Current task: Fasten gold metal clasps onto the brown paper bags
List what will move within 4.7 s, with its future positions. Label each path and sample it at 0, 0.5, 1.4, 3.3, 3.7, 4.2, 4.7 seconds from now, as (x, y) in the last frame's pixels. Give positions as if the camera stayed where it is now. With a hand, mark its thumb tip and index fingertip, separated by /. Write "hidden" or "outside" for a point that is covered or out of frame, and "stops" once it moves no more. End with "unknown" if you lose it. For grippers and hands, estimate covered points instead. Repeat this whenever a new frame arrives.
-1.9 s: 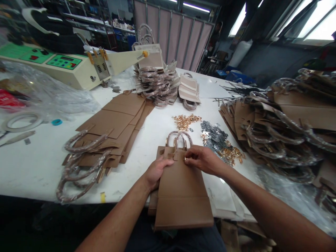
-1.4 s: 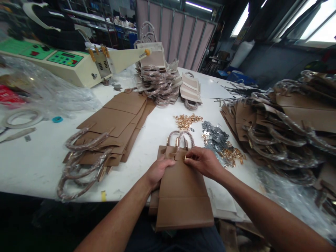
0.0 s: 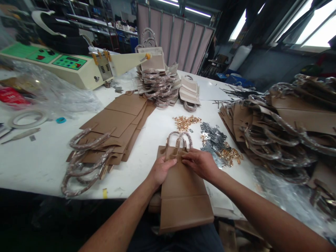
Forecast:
brown bag with wrapped handle: (184, 190) (183, 191) outside (194, 231) (189, 193) (188, 192) (187, 202)
gold twist clasp: (182, 159) (181, 157) hidden (190, 176) (187, 161) (185, 162) (185, 171)
small gold metal fitting: hidden hidden hidden hidden hidden (233, 162) (215, 174)
left hand: (179, 160)/(180, 156) (178, 158)/(178, 157) outside unknown
right hand: (185, 160)/(182, 160) (184, 158)/(182, 159) outside (194, 228)/(199, 200) (231, 167)/(228, 159) (232, 168)/(229, 165) (222, 178)/(220, 179)

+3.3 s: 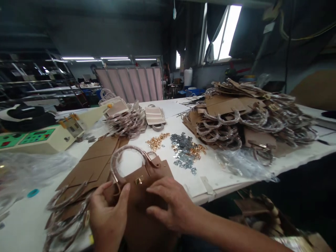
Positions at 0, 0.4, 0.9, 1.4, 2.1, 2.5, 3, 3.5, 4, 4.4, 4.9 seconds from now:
brown bag with wrapped handle: (147, 213) (163, 198) (164, 198) (165, 208) (163, 227) (161, 229) (161, 228) (163, 229) (162, 226) (162, 220) (167, 203)
gold twist clasp: (139, 181) (155, 174) (156, 175) (158, 183) hidden hidden hidden hidden hidden (157, 188) (159, 184)
small gold metal fitting: hidden hidden (196, 158) (175, 173) (150, 194) (148, 194) (147, 195) (147, 195) (145, 192) (144, 195) (147, 193)
right hand: (149, 213)/(147, 193) (195, 162)/(192, 157) (197, 162)/(195, 161) (179, 173)/(180, 175) (151, 197)/(151, 195) (149, 198)/(149, 197) (148, 197)/(147, 195) (150, 195)/(146, 196) (147, 194)/(147, 198) (162, 187)/(162, 189) (197, 157)/(199, 156)

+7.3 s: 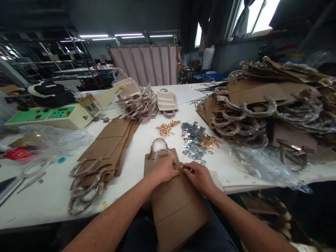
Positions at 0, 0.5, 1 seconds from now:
right hand: (186, 169)/(182, 167) (186, 169)/(181, 166) (188, 173)/(184, 173)

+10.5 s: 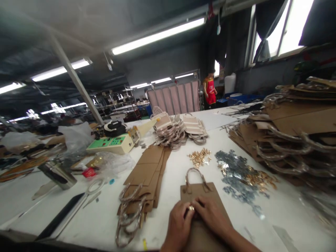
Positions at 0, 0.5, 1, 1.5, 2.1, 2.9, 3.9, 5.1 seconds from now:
brown bag with wrapped handle: (204, 220) (204, 220) (204, 220) (204, 220) (210, 224) (207, 227) (202, 230) (204, 229)
gold twist clasp: (191, 208) (192, 200) (193, 201) (193, 201) (203, 194) (206, 190) (203, 193) (201, 193)
left hand: (192, 209)/(194, 208) (192, 204)/(192, 195) (192, 204)/(192, 199) (193, 206)/(196, 207) (190, 189)/(180, 182) (193, 198)/(197, 191) stops
right hand: (192, 200)/(195, 211) (194, 202)/(190, 197) (194, 206)/(192, 202) (195, 203)/(194, 200) (204, 191)/(203, 191) (209, 192)/(204, 190) (206, 195)/(200, 192) (204, 195)/(202, 196)

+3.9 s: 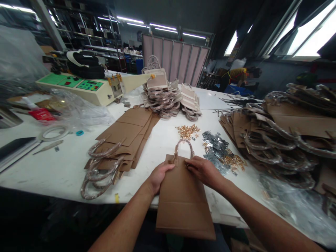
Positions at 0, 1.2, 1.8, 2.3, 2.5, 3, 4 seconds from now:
brown bag with wrapped handle: (183, 198) (184, 197) (185, 198) (184, 199) (184, 199) (185, 198) (189, 205)
right hand: (189, 167)/(183, 164) (187, 167)/(184, 167) (186, 168)/(185, 170) (187, 169)/(183, 167) (186, 169)/(184, 167) (185, 167)/(183, 166) (184, 162)/(185, 164)

